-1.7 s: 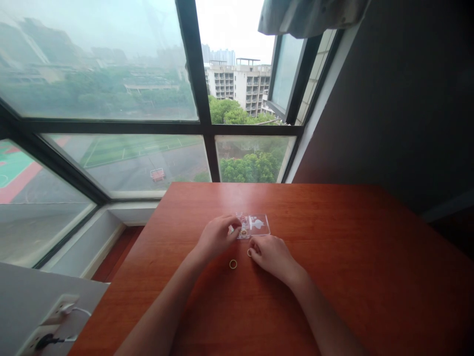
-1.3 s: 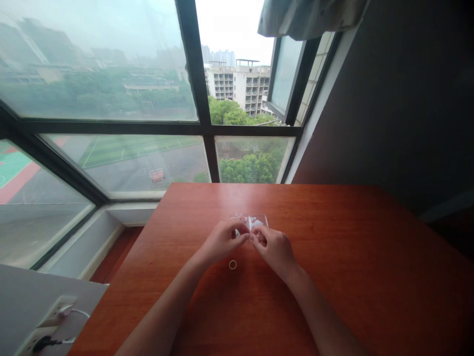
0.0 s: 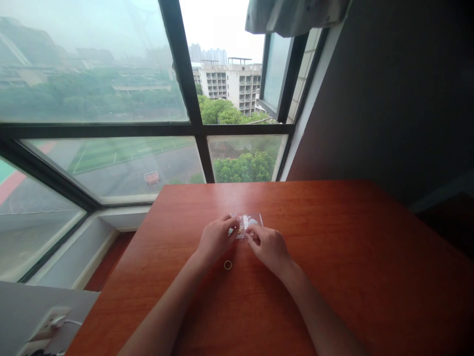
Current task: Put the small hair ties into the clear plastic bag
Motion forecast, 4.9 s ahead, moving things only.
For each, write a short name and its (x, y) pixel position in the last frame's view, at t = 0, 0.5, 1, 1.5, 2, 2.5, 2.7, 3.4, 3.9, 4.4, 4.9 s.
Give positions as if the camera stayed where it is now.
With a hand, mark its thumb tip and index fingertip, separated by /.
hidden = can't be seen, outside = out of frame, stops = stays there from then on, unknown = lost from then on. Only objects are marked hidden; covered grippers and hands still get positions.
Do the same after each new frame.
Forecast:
clear plastic lid with white label: (253, 222) (253, 222) (253, 222) (253, 222) (253, 222) (253, 222) (253, 222) (253, 222) (253, 221) (240, 224) (242, 226)
small yellow hair tie: (227, 265) (227, 265) (242, 252) (245, 235) (244, 234) hidden hidden hidden hidden hidden hidden
left hand: (236, 229)/(237, 231) (230, 226)/(232, 227) (227, 225)/(229, 226) (241, 236)/(242, 239) (239, 236)/(241, 239) (235, 232)/(237, 234) (233, 229)/(234, 231) (230, 230)/(225, 212) (232, 239)/(230, 218) (241, 241)/(236, 220) (241, 241)/(237, 226)
right hand: (249, 236)/(247, 236) (247, 240)/(244, 241) (244, 249)/(245, 251) (250, 235)/(249, 236) (248, 236)/(247, 236) (250, 233)/(249, 234) (252, 232)/(251, 232) (262, 225)/(262, 217) (257, 228)/(260, 214) (248, 238)/(244, 219) (248, 239)/(241, 226)

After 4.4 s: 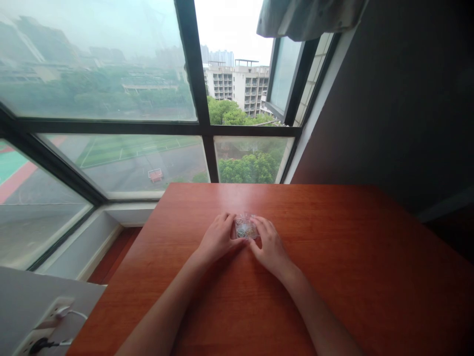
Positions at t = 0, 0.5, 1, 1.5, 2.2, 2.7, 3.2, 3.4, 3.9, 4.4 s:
clear plastic box base: (244, 228) (247, 229) (251, 235) (250, 237) (250, 238) (251, 238) (251, 238) (251, 236) (251, 226) (263, 218)
clear plastic lid with white label: (246, 224) (247, 227) (252, 232) (251, 234) (251, 235) (251, 235) (251, 235) (251, 233) (251, 223) (263, 214)
left hand: (245, 241)/(240, 220) (245, 241)/(241, 227) (249, 250)/(246, 225) (250, 253)/(250, 222) (248, 254)/(251, 222) (250, 253)/(251, 221) (249, 254)/(251, 223) (251, 251)/(251, 223) (245, 242)/(245, 215) (241, 239)/(245, 216)
right hand: (253, 239)/(249, 220) (252, 240)/(246, 226) (253, 245)/(248, 226) (252, 247)/(246, 230) (252, 248)/(246, 231) (252, 248)/(247, 231) (253, 248)/(247, 231) (253, 247)/(247, 229) (257, 236)/(253, 221) (264, 227)/(270, 215)

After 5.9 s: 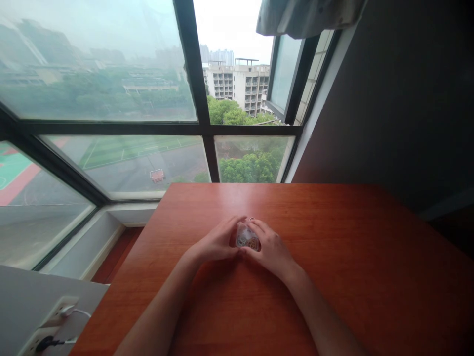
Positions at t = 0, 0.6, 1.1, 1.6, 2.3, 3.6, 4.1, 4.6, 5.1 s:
clear plastic lid with white label: (248, 235) (247, 236) (248, 236) (273, 217) (275, 218) (255, 233) (252, 237) stops
left hand: (243, 251)/(248, 219) (245, 254)/(249, 218) (244, 256)/(248, 216) (251, 249)/(249, 215) (247, 214)/(249, 217) (244, 257)/(246, 232) (246, 255)/(246, 230) (247, 255)/(245, 233) (248, 256)/(249, 228)
right hand: (246, 247)/(245, 223) (245, 250)/(245, 226) (249, 246)/(246, 226) (270, 221)/(274, 212) (270, 222)/(274, 213) (255, 244)/(252, 225) (253, 251)/(246, 232) stops

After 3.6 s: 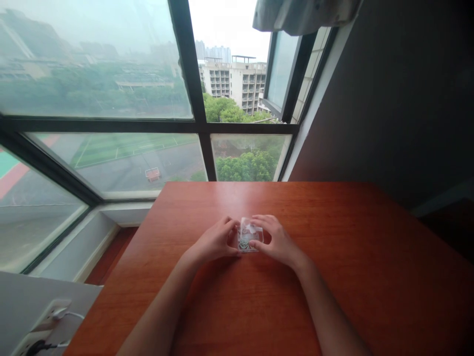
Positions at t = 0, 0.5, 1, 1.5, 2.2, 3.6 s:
clear plastic box base: (248, 241) (249, 239) (249, 240) (249, 239) (249, 233) (290, 214)
clear plastic lid with white label: (252, 231) (249, 236) (249, 236) (249, 236) (249, 229) (290, 209)
left hand: (241, 256)/(243, 231) (243, 254)/(242, 229) (244, 254)/(242, 232) (245, 255)/(245, 227) (239, 244)/(241, 220) (244, 243)/(252, 236)
right hand: (252, 243)/(249, 224) (250, 250)/(243, 231) (250, 250)/(242, 232) (251, 249)/(243, 232) (247, 243)/(250, 223) (244, 237)/(244, 245)

